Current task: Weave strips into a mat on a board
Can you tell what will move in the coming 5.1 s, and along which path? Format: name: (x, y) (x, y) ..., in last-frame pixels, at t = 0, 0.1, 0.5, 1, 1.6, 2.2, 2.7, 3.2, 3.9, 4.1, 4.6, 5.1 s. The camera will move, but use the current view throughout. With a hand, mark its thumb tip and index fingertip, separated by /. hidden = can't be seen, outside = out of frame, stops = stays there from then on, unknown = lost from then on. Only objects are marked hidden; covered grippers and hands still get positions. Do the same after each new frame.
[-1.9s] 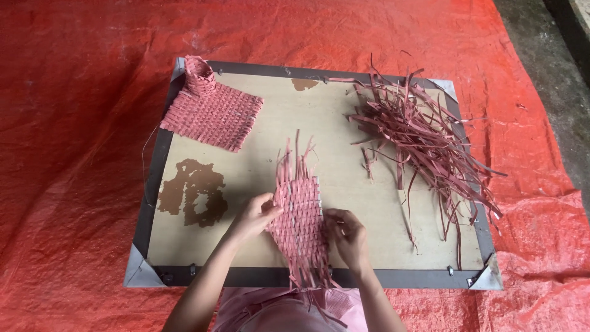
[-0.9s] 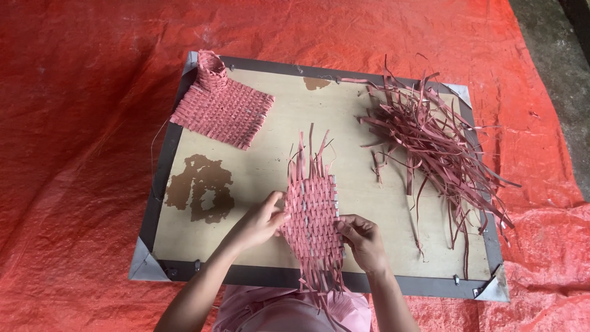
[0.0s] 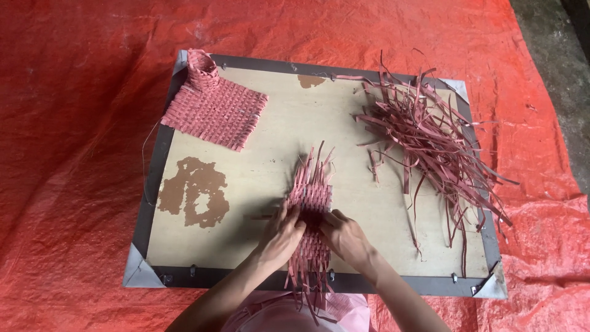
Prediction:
partly woven pink mat with loose ends: (311, 224) (312, 222) (311, 221) (327, 190) (312, 218) (311, 222) (309, 222) (312, 221) (320, 227) stops
left hand: (297, 234)/(301, 226) (294, 234)/(302, 224) (287, 243)/(305, 228) (312, 177)/(307, 161) (319, 227)/(313, 193) (322, 236)/(308, 197) (306, 228)/(294, 189) (281, 217)/(285, 210) (288, 232)/(287, 224) (288, 229)/(287, 225) (283, 225)/(281, 228) (286, 229)/(283, 233)
right hand: (319, 232)/(321, 232) (323, 226)/(324, 226) (333, 236)/(324, 229) (352, 208)/(348, 204) (334, 213)/(331, 215) (331, 221)/(328, 220) (333, 217)/(329, 217) (334, 213)/(333, 218) (348, 213)/(342, 218) (343, 209)/(339, 215) (337, 211)/(338, 216) (337, 210)/(337, 216)

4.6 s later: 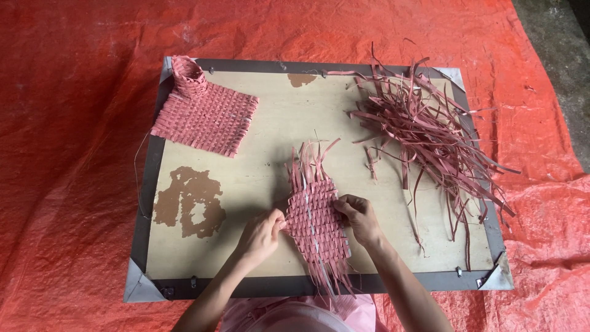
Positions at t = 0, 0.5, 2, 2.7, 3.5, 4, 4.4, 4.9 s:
partly woven pink mat with loose ends: (315, 221) (316, 222) (316, 224) (320, 232) (319, 202) (348, 192) (342, 212) (344, 230)
left hand: (280, 222)/(279, 226) (284, 226)/(282, 230) (304, 224)/(305, 217) (301, 222)/(305, 222) (306, 224)/(320, 211) (271, 227)/(328, 224) (316, 229)/(325, 227) (314, 218)/(322, 224)
right hand: (333, 204)/(335, 210) (333, 203)/(333, 210) (323, 209)/(323, 206) (318, 231)/(311, 223) (316, 249)/(315, 234) (323, 238)/(315, 233) (334, 226)/(328, 228) (340, 219)/(324, 219)

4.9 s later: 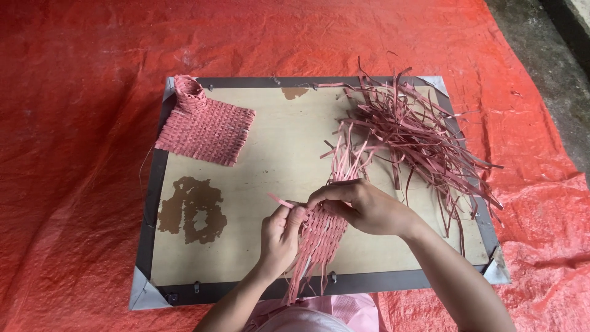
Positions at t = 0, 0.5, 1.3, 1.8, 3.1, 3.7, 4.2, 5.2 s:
partly woven pink mat with loose ends: (327, 219) (329, 221) (326, 214) (325, 205) (322, 225) (289, 189) (289, 209) (289, 207)
left hand: (301, 210)/(309, 217) (307, 212)/(315, 217) (306, 212)/(312, 210) (296, 213)/(306, 217) (310, 215)/(313, 219) (306, 229)/(311, 221) (285, 257)/(291, 252) (298, 238)/(301, 241)
right hand: (321, 207)/(307, 209) (324, 214)/(317, 212) (324, 208)/(316, 210) (317, 209)/(314, 208) (318, 202)/(315, 203) (317, 223)/(324, 212) (315, 241)/(320, 233) (307, 256)/(305, 254)

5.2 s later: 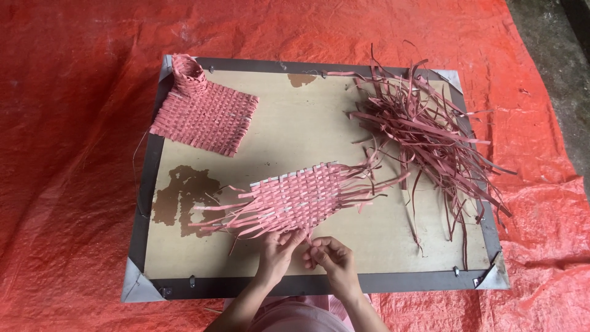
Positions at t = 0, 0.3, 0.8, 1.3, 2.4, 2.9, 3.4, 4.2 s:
left hand: (305, 231)/(307, 233) (309, 236)/(311, 242) (308, 237)/(311, 241) (308, 238)/(311, 241) (296, 229)/(296, 250) (300, 233)/(303, 245) (306, 238)/(307, 252) (303, 239)/(310, 241)
right hand: (313, 249)/(311, 248) (310, 246)/(309, 250) (308, 246)/(304, 250) (309, 243)/(303, 250) (306, 246)/(304, 258) (303, 247)/(300, 258) (306, 245)/(301, 253) (310, 242)/(308, 252)

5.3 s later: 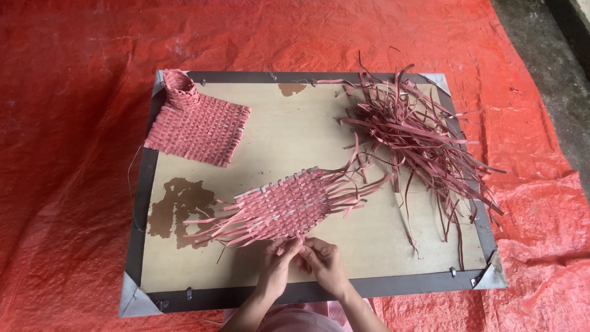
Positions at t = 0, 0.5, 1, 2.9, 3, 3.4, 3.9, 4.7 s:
partly woven pink mat with loose ends: (285, 205) (270, 199) (271, 200) (293, 203) (290, 203) (293, 208) (306, 214) (314, 227)
single pink strip: hidden hidden hidden hidden (452, 293) hidden hidden (446, 254)
left hand: (299, 241)/(303, 239) (286, 232)/(292, 233) (289, 236)/(292, 235) (306, 207)/(307, 190) (291, 202)/(284, 174) (287, 201)/(279, 190) (289, 210)/(279, 194) (291, 228)/(303, 222)
right hand: (299, 248)/(296, 255) (391, 190)/(391, 185) (396, 185)/(397, 188) unknown

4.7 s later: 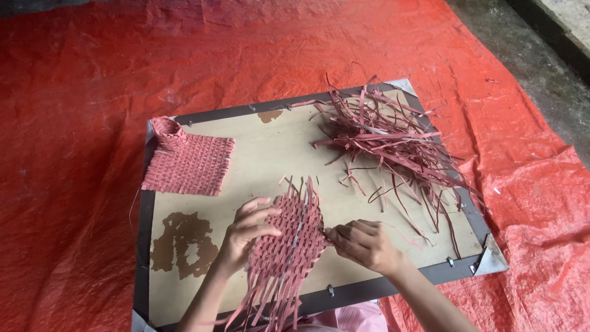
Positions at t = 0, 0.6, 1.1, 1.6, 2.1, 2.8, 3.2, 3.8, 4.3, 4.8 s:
partly woven pink mat with loose ends: (287, 236) (297, 236) (300, 236) (301, 236) (301, 237) (302, 238) stops
single pink strip: (406, 241) (379, 231) (382, 234) (385, 245) (388, 255) (383, 257) (384, 258) (373, 249) (347, 251) (345, 248)
left hand: (266, 240)/(279, 234) (316, 277)/(318, 255) (316, 272)/(323, 251) (318, 271)/(323, 252) (321, 270)/(325, 251) (320, 271)/(327, 250) (321, 270)/(326, 251) (325, 254)/(326, 240) (327, 244)/(327, 246) (323, 245)/(326, 245)
right hand: (332, 241)/(331, 232) (331, 258)/(335, 249) (332, 247)/(337, 246) (335, 246)/(335, 243) (335, 246)/(336, 246) (333, 247)/(341, 256) (332, 249)/(340, 254) (338, 248)/(332, 245) (356, 255)/(350, 254) (360, 249)/(356, 253)

